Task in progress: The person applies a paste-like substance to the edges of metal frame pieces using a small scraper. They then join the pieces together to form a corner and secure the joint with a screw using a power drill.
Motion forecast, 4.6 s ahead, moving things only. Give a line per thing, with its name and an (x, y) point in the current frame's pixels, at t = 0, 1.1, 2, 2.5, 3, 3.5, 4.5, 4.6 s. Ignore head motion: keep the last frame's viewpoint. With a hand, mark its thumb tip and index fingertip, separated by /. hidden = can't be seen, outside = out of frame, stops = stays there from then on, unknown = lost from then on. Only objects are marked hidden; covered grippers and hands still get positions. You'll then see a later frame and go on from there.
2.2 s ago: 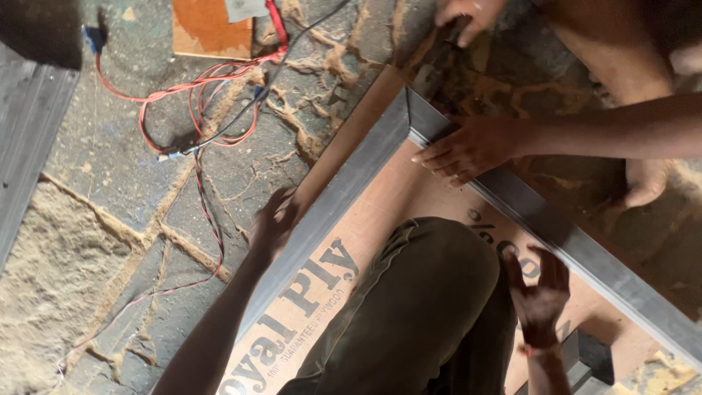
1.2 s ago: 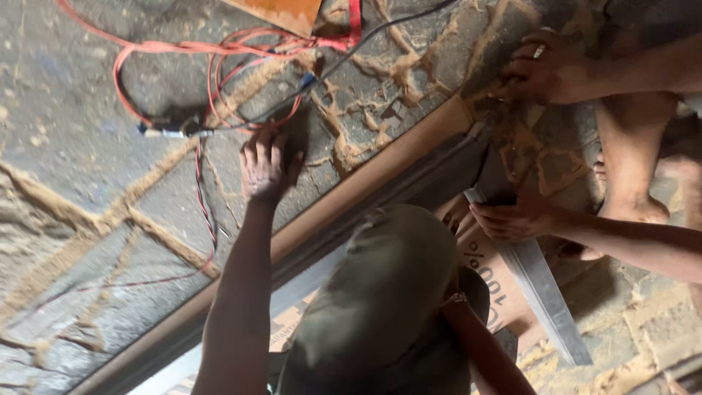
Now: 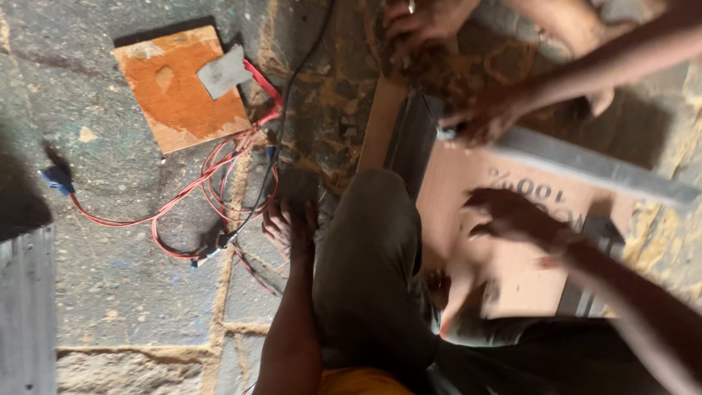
short grey metal frame piece: (559, 156) (580, 182) (583, 193) (584, 196) (589, 204) (588, 209) (560, 253) (560, 253)
long grey metal frame piece: (408, 159) (408, 159) (401, 223) (402, 226) (402, 237) (403, 241) stops
left hand: (306, 201)/(281, 197) (404, 107)/(405, 99) (448, 112)/(432, 115) (451, 113)/(432, 121) (448, 118)/(431, 123) (447, 120)/(444, 120) (474, 141)/(469, 140) (475, 140)/(474, 137)
right hand: (467, 238)/(457, 206) (511, 178)/(535, 128) (510, 171)/(532, 140) (513, 165)/(532, 139) (522, 167)/(539, 146) (526, 184)/(538, 164) (665, 253)/(637, 245) (650, 248)/(634, 246)

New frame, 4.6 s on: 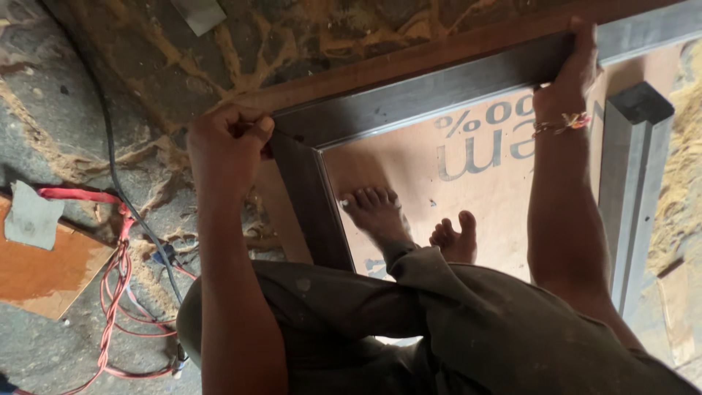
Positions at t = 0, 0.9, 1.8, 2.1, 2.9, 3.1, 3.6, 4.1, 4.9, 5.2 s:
short grey metal frame piece: (526, 66) (450, 68) (432, 70) (429, 71) (434, 77) (436, 81) (432, 76) (428, 74) (423, 80) (423, 82)
long grey metal frame piece: (324, 230) (318, 246) (316, 245) (319, 248) (321, 252) (319, 254) (324, 249) (320, 250) (323, 250) (327, 251)
left hand: (267, 122)/(265, 118) (257, 143)/(254, 144) (250, 145)/(249, 149) (254, 149)/(251, 153) (256, 146)/(252, 148) (248, 145)/(250, 144) (257, 141)/(255, 158) (253, 139)/(251, 145) (264, 147)/(253, 147) (265, 148)/(254, 149)
right hand: (581, 23)/(571, 26) (362, 207)/(356, 203) (367, 210)/(358, 204) (369, 212)/(360, 206) (370, 211)/(361, 204) (369, 212)/(363, 204) (371, 211)/(362, 204) (369, 209)/(362, 202) (368, 211)/(362, 205) (375, 212)/(365, 206)

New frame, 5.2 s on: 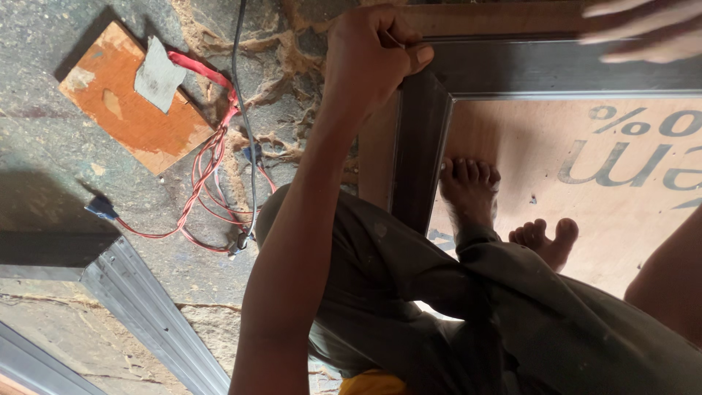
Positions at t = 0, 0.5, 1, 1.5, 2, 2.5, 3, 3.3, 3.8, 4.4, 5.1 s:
short grey metal frame piece: (620, 71) (620, 65) (614, 67) (635, 40) (627, 47) (654, 61) (649, 58) (638, 59) (633, 65) (629, 74) (628, 70)
long grey metal frame piece: (414, 197) (414, 197) (417, 199) (419, 174) (419, 174) (424, 186) (420, 189) stops
left hand: (425, 49)/(412, 44) (410, 46)/(400, 58) (391, 42)/(395, 40) outside (426, 32)/(416, 25) (435, 43)/(425, 29) (430, 45)/(413, 39) (423, 49)/(407, 44) (422, 55)/(408, 50) (417, 45)/(414, 42) (418, 59)/(408, 46)
right hand: (452, 178)/(448, 167) (451, 182)/(447, 171) (455, 181)/(452, 170) (458, 181)/(454, 169) (458, 186)/(453, 172) (459, 184)/(454, 169) (460, 185)/(455, 169) (463, 186)/(457, 168) (464, 190)/(458, 176) (462, 197)/(457, 180) (464, 197)/(458, 180)

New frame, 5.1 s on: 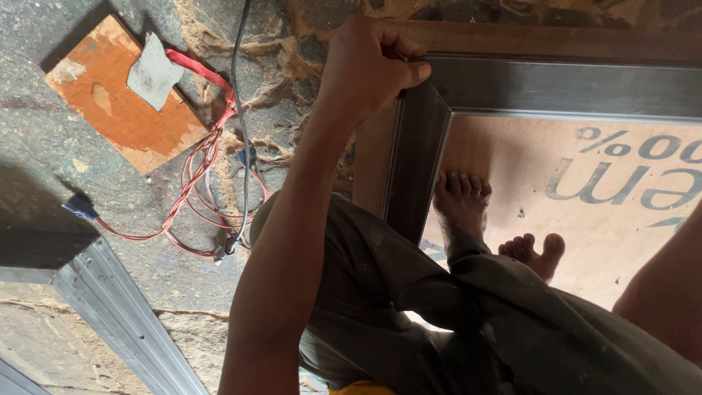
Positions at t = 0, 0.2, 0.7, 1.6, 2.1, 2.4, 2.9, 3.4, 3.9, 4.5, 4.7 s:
short grey metal frame piece: (620, 91) (620, 88) (621, 91) outside outside outside outside outside outside outside outside
long grey metal frame piece: (408, 206) (407, 206) (409, 205) (413, 218) (422, 219) (426, 218) (422, 229) (430, 230) (433, 224) (435, 228) (430, 224)
left hand: (424, 66)/(415, 49) (423, 65)/(415, 51) (415, 41)/(405, 67) (451, 45)/(437, 34) (474, 20)/(459, 13) (475, 23)/(465, 10) (462, 54)/(454, 36) (469, 56)/(458, 41) (474, 49)/(464, 37) (471, 48)/(458, 49) (466, 52)/(455, 44)
right hand: (445, 194)/(441, 177) (445, 192)/(441, 175) (445, 193)/(441, 175) outside outside outside outside outside (685, 149)/outside (442, 179)/(454, 162) (445, 178)/(457, 160)

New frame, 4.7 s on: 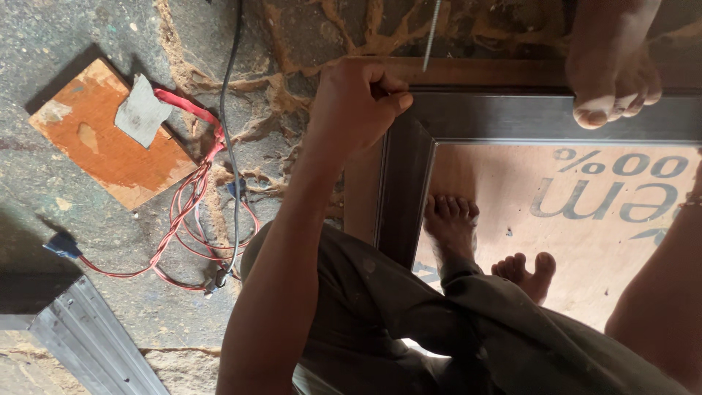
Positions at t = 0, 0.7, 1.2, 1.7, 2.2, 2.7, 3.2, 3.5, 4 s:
short grey metal frame piece: (631, 125) (620, 118) (611, 131) (609, 133) (610, 135) (608, 138) (614, 140) stops
right hand: (429, 209)/(436, 192) (430, 213)/(436, 197) (429, 218)/(434, 202) (431, 219)/(435, 204) (431, 221)/(434, 205) (433, 222)/(434, 206) stops

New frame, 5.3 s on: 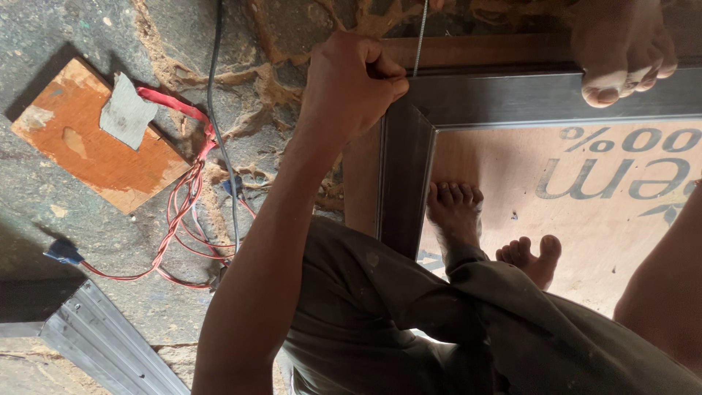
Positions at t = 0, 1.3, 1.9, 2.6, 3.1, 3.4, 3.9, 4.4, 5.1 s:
short grey metal frame piece: (631, 103) (632, 108) (631, 113) (633, 118) (630, 120) (630, 124) (628, 124) stops
left hand: (405, 81)/(394, 77) (407, 83)/(396, 79) (406, 86)/(400, 81) (421, 89)/(408, 84) (421, 89)/(409, 83) (416, 79)/(405, 88) (421, 42)/(416, 72) (416, 56)/(412, 81) (416, 84)/(412, 84)

